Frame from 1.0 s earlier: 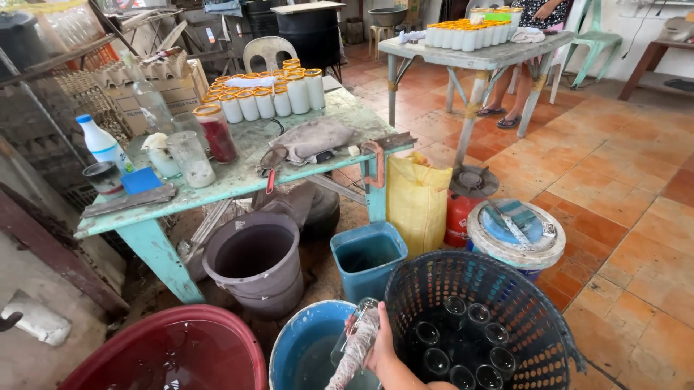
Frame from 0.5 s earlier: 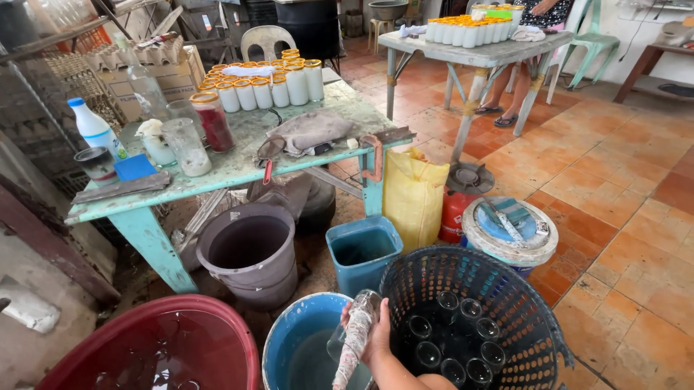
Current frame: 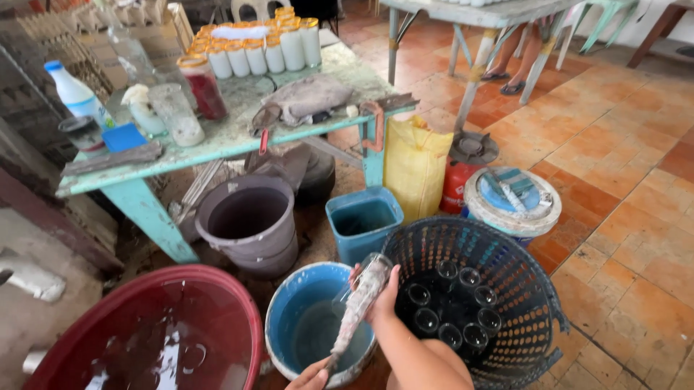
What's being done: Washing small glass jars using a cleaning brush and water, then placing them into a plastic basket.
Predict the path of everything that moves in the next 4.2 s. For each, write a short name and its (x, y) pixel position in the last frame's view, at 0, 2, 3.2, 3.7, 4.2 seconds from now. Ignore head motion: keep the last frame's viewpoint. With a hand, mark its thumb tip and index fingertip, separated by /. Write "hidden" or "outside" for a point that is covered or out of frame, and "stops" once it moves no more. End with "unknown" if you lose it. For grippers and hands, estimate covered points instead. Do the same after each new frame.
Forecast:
cloth-wrapped cleaning brush: (352, 316) (284, 331) (346, 323) (342, 322) (343, 318)
left hand: (326, 372)/(337, 358) (233, 388)/(235, 365) (318, 374)/(325, 352) (317, 363)/(319, 387) (315, 383)/(326, 376)
right hand: (401, 266)/(361, 263) (398, 271)/(384, 282) (377, 268)/(348, 272) (381, 270)/(353, 274) (387, 267)/(359, 268)

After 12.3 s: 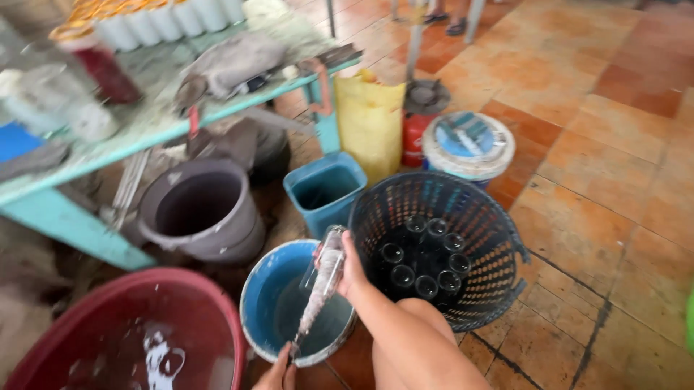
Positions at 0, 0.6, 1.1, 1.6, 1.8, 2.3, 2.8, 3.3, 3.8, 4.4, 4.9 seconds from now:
clear glass jar: (327, 258) (316, 266) (321, 263) (321, 258) (319, 259) (306, 268) (307, 269) (317, 256) (318, 268) (318, 263) (303, 273)
cloth-wrapped cleaning brush: (318, 292) (302, 306) (256, 338) (257, 327) (267, 319) (267, 307) (276, 311) (260, 323) (260, 314) (272, 319) (260, 317)
left hand: (286, 372)/(282, 344) (273, 376)/(273, 347) (222, 379)/(235, 372) outside/(235, 381) outside/(243, 379) outside/(229, 371) outside/(233, 364) (233, 381)/(244, 359) outside/(233, 375) outside/(232, 378) outside/(222, 377)
right hand: (346, 231)/(321, 248) (329, 240)/(314, 251) (317, 246)/(335, 233) (322, 246)/(346, 236) (318, 250)/(344, 241) (293, 280)/(308, 241) (293, 283)/(305, 246) (336, 234)/(329, 236) (338, 238)/(322, 249) (324, 243)/(312, 251) (316, 247)/(301, 258)

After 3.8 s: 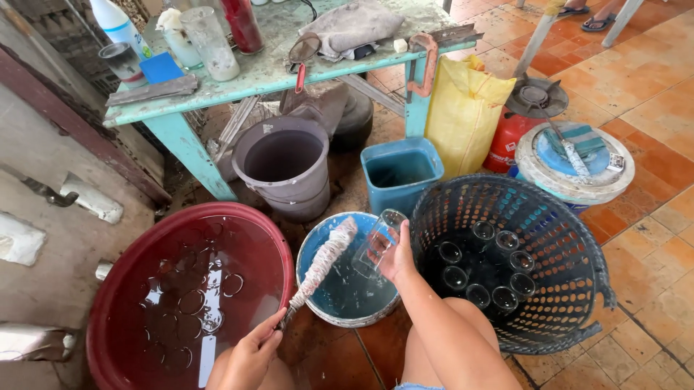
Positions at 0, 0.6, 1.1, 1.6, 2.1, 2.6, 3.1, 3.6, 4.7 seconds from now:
clear glass jar: (380, 243) (381, 238) (365, 243) (360, 247) (363, 247) (362, 245) (364, 244) (360, 247) (360, 250)
cloth-wrapped cleaning brush: (319, 268) (330, 274) (321, 269) (323, 267) (323, 258) (320, 256) (322, 252) (320, 246) (321, 255)
left hand: (280, 333)/(285, 311) (272, 342)/(285, 313) (266, 337)/(278, 309) (270, 332)/(280, 305) (272, 323)/(281, 298) (274, 325)/(282, 301) (279, 319)/(286, 295) (280, 314)/(286, 291) (285, 325)/(290, 301)
right hand: (408, 220)/(388, 226) (393, 220)/(377, 226) (384, 222)/(366, 229) (379, 225)/(358, 228) (380, 223)/(364, 228) (381, 224)/(359, 232) (385, 220)/(360, 228) (376, 226)/(356, 231) (370, 230)/(355, 226)

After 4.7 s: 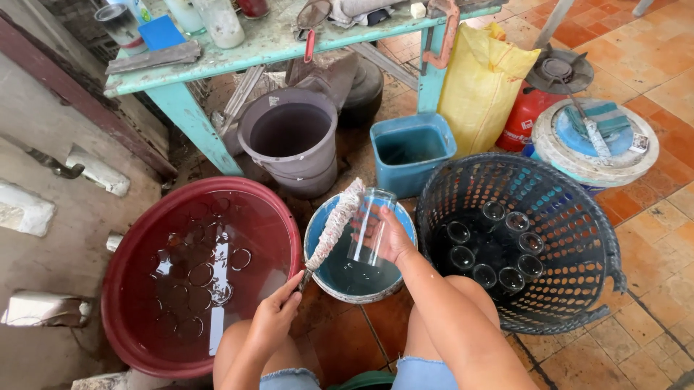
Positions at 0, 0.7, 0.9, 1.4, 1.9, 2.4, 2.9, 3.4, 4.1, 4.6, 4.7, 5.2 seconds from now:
clear glass jar: (371, 226) (377, 218) (365, 224) (389, 209) (385, 222) (389, 221) (380, 219) (372, 224) (385, 210) stops
cloth-wrapped cleaning brush: (332, 231) (324, 245) (328, 241) (330, 251) (336, 242) (352, 246) (347, 235) (340, 223) (344, 253) (340, 251) (319, 248) (332, 242)
left hand: (297, 298)/(301, 275) (264, 310)/(279, 282) (278, 309)/(290, 280) (307, 283)/(315, 268) (296, 304)/(305, 281) (307, 307)/(314, 283) (304, 303)/(310, 279) (303, 291)/(309, 269) (290, 328)/(297, 301) (284, 325)/(291, 302) (271, 320)/(279, 297) (281, 316)/(288, 293)
right hand: (381, 207)/(366, 203) (357, 229)/(377, 198) (353, 235)/(371, 202) (400, 192)/(398, 201) (401, 202)/(393, 212) (400, 202)/(390, 210) (397, 200)/(375, 202) (388, 202)/(369, 208) (399, 198)/(386, 201) (397, 200)/(378, 203) (400, 199)/(383, 197) (408, 195)/(388, 208)

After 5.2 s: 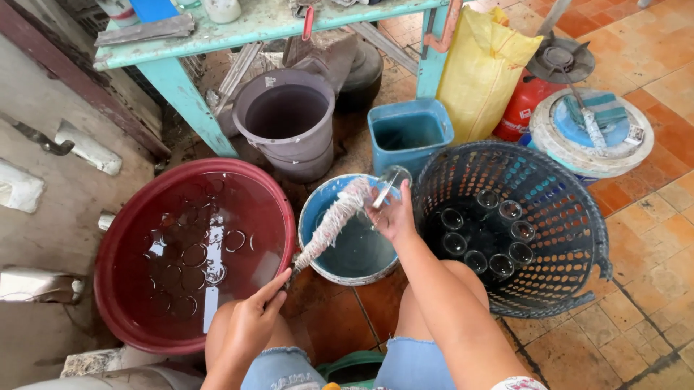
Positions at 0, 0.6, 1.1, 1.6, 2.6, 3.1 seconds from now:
cloth-wrapped cleaning brush: (331, 225) (342, 234) (340, 234) (359, 229) (378, 226) (371, 227)
left hand: (279, 297)/(286, 275) (280, 289)/(296, 265) (292, 285)/(306, 276) (327, 273)/(329, 252) (345, 275)/(359, 271) (349, 277)/(349, 282)
right hand: (409, 181)/(388, 193) (403, 182)/(389, 192) (402, 183)/(379, 188) (391, 185)/(377, 187) (419, 181)/(385, 182) (418, 180)/(380, 180)

